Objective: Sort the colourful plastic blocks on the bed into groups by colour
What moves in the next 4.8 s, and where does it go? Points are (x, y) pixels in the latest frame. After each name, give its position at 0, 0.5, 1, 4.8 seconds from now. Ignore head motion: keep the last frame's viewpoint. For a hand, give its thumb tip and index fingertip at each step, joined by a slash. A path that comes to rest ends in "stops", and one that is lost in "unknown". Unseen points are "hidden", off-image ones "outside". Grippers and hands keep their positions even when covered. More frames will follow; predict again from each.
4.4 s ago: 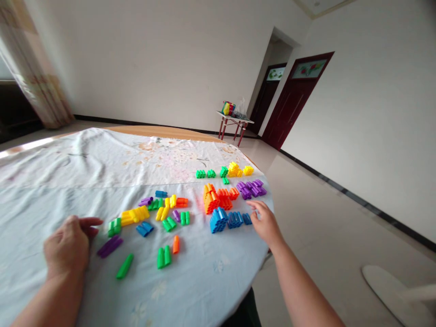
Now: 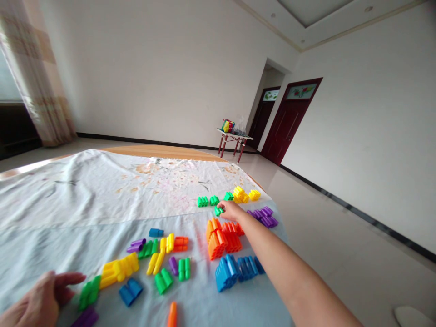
right hand: (223, 215)/(217, 208) (221, 216)/(217, 207) (225, 211)/(217, 201) (148, 318)/(141, 305)

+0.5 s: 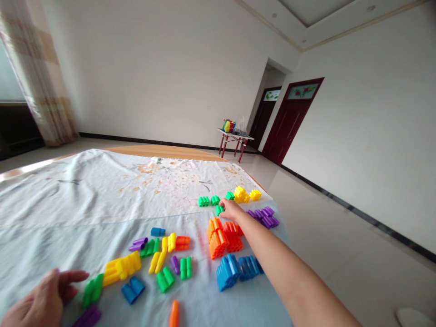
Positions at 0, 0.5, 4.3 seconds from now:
right hand: (222, 215)/(218, 207) (226, 210)/(219, 201) (151, 315)/(144, 302)

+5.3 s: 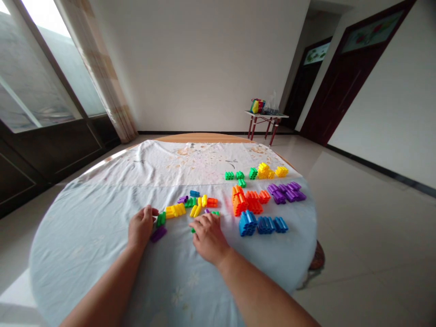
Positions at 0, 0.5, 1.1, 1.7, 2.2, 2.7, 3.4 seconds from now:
green double block: hidden (199, 227) (197, 227) (198, 222) (249, 171) (242, 180) (242, 178)
green double block: (160, 219) (175, 223) (170, 223) stops
left hand: (151, 207)/(158, 214) (173, 211)/(172, 214) (160, 215)/(163, 216) stops
right hand: (194, 234)/(189, 227) (202, 230)/(196, 224) (196, 236)/(194, 217) (199, 232)/(196, 211) (250, 178)/(244, 167) (247, 184)/(238, 177) (200, 227)/(190, 223)

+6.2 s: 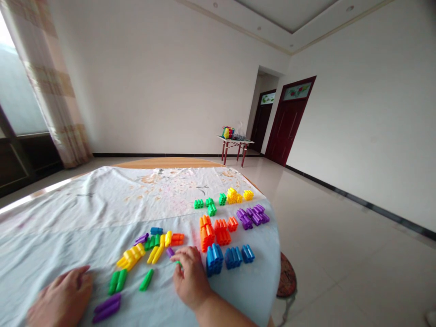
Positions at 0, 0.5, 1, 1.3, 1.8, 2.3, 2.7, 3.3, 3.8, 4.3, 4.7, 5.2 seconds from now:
green double block: (178, 263) (174, 267) (166, 278) (164, 281) (165, 274) (166, 278) (161, 283) stops
orange double block: (178, 239) (178, 239) (178, 239) (178, 239) (178, 239) (178, 239) (178, 239) (165, 256) (168, 253) (164, 255) (200, 221) (216, 226)
left hand: (87, 274)/(87, 269) (94, 272)/(92, 270) (95, 271)/(94, 269) stops
right hand: (180, 269)/(170, 260) (177, 272)/(168, 260) (169, 283)/(161, 271) (165, 292)/(160, 273) (173, 280)/(168, 258) (166, 286)/(169, 263) (169, 263)/(167, 248) (162, 263)/(159, 248) (168, 261)/(165, 244) (165, 266)/(158, 248) (202, 232)/(192, 217) (216, 234)/(205, 222)

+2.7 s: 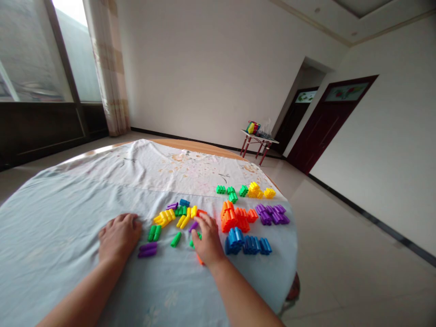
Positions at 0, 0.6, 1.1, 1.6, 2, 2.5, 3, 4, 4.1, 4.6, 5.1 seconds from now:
orange double block: (202, 213) (190, 224) (192, 222) (192, 222) (225, 203) (237, 211) stops
yellow double block: (168, 215) (168, 215) (168, 215) (168, 215) (168, 215) (168, 215) (168, 215) (168, 215) (168, 215) (160, 219) (183, 226)
short yellow block: (193, 212) (193, 212) (193, 212) (193, 212) (193, 212) (193, 212) (193, 212) (180, 226) (180, 225) hidden hidden
right hand: (195, 230)/(194, 217) (188, 228)/(186, 216) (193, 228)/(191, 214) (193, 231)/(189, 215) (228, 212)/(221, 197) (239, 218)/(230, 205) (237, 217)/(229, 206) (179, 232)/(177, 221) (177, 229)/(178, 219) (156, 226)/(158, 215) (187, 238)/(180, 217)

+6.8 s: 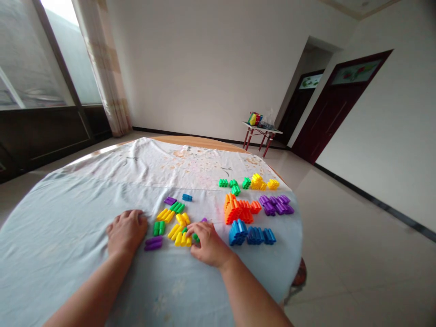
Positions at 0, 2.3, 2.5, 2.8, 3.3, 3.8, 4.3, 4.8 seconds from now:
yellow double block: (185, 239) (274, 181) stops
right hand: (193, 246)/(187, 237) (278, 183)/(274, 176) (280, 183)/(276, 176) (283, 178)/(278, 174) (228, 197)/(222, 193) (178, 226)/(173, 216) (190, 217)/(187, 206) (190, 226)/(176, 219)

